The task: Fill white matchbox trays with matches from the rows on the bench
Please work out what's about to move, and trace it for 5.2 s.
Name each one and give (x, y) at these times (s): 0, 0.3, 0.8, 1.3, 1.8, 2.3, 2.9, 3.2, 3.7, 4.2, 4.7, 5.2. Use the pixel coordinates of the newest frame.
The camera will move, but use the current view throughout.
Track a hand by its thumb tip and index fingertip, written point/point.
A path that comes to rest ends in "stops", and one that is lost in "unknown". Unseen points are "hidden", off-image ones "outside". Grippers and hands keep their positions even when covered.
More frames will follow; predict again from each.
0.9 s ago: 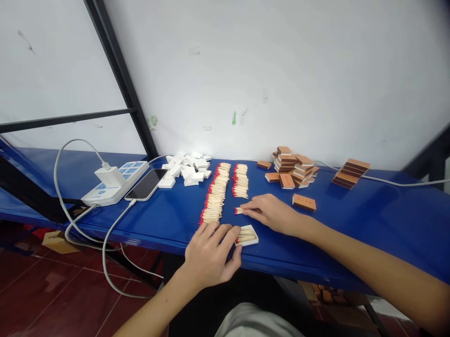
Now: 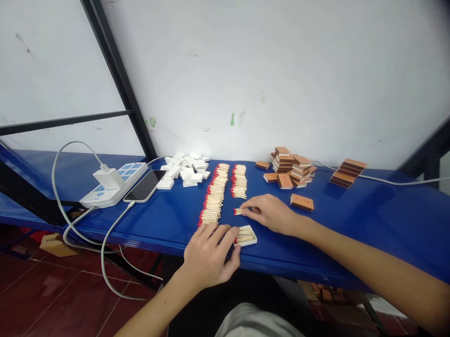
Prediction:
small bunch of red-tipped matches: (240, 212) (240, 212) (241, 211) (240, 213) (242, 214) (244, 216) (244, 218) (244, 219) (243, 225) (238, 236) (241, 233) (240, 233)
right hand: (242, 212)/(241, 215) (241, 212)/(244, 213) (243, 213)/(243, 210) (242, 213)/(239, 216) (243, 214)/(243, 217) (246, 217)/(241, 218) (247, 218)/(248, 220) (247, 217)/(250, 221) (247, 223)/(247, 229) (244, 237)/(244, 242) (247, 239)/(248, 242) (247, 238)/(249, 242)

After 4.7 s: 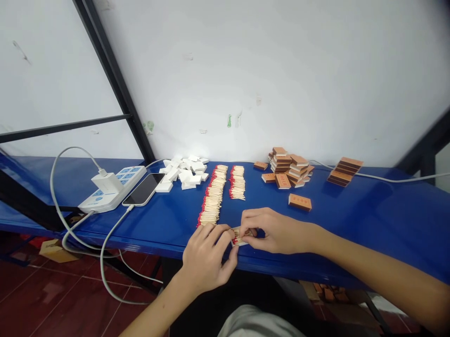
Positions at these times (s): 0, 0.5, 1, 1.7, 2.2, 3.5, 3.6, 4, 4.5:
orange-brown matchbox sleeve: (300, 202) (300, 202) (300, 202) (300, 202) (300, 202) (293, 201) (284, 212) (261, 230) (251, 226)
right hand: (246, 240)/(246, 244) (246, 239)/(248, 243) (245, 237)/(252, 235) (248, 238)/(251, 237) (243, 237)/(246, 232) (297, 206)/(288, 199) (291, 217)/(283, 210) (269, 239)/(263, 229) (260, 233)/(257, 225)

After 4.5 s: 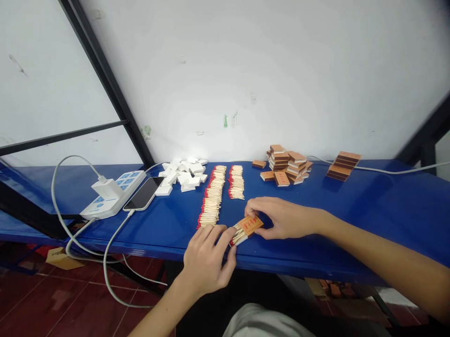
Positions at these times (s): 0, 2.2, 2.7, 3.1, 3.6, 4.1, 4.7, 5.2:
orange-brown matchbox sleeve: (250, 225) hidden hidden hidden (346, 173) (342, 167) stops
empty white matchbox tray: (164, 190) (164, 190) (162, 195) (161, 213) (187, 216) (245, 243) stops
left hand: (232, 248)/(237, 232) (173, 203)/(173, 193) (175, 207)/(174, 195) (167, 214)/(171, 209) (186, 218)/(188, 205) (233, 253)/(240, 240) (228, 261)/(230, 259) (222, 258)/(210, 276)

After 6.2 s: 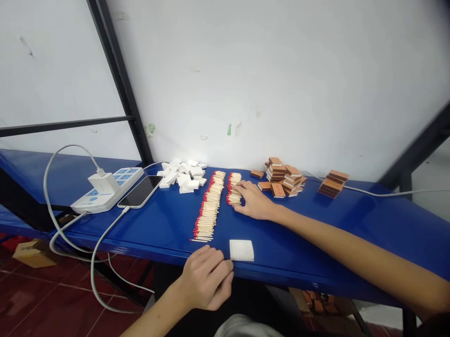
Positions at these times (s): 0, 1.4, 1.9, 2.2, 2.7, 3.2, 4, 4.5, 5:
few red-tipped matches: hidden (233, 213) (233, 215) (235, 223) stops
left hand: (226, 270)/(231, 273) (236, 264)/(244, 242) (233, 264)/(244, 244) (233, 265)/(244, 245) (233, 265)/(243, 246) (231, 263)/(243, 248) stops
right hand: (233, 205)/(231, 190) (237, 217)/(229, 212) (238, 210)/(234, 214) (240, 215)/(235, 217) (237, 219)/(231, 215) stops

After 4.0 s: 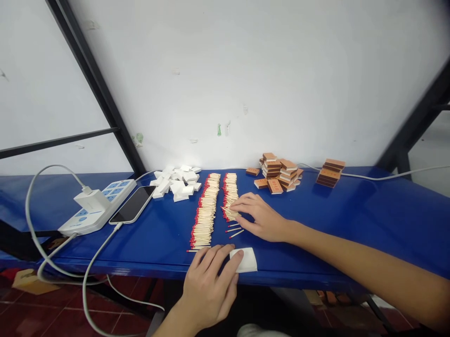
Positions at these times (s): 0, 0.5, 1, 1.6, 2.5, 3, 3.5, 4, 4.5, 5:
right hand: (236, 219)/(227, 215) (234, 224)/(226, 218) (235, 221)/(227, 217) (233, 218)/(226, 209) (236, 217)/(227, 207) (233, 222)/(225, 209) (234, 223)/(225, 208) (240, 216)/(230, 207) (236, 236)/(233, 223) (236, 227)/(234, 226)

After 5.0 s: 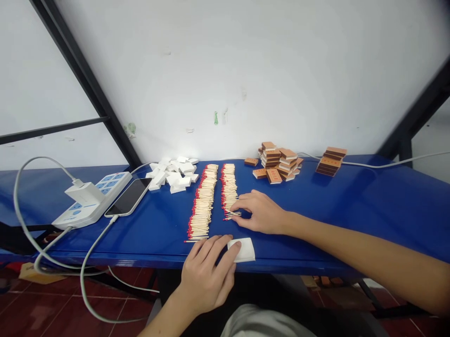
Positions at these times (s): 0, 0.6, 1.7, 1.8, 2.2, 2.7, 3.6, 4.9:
right hand: (234, 217)/(232, 216) (238, 214)/(236, 219) (238, 213)/(239, 215) (238, 213)/(239, 215) (236, 213)/(238, 216) (239, 211)/(241, 211) (241, 215)/(242, 217) (240, 219)/(239, 221)

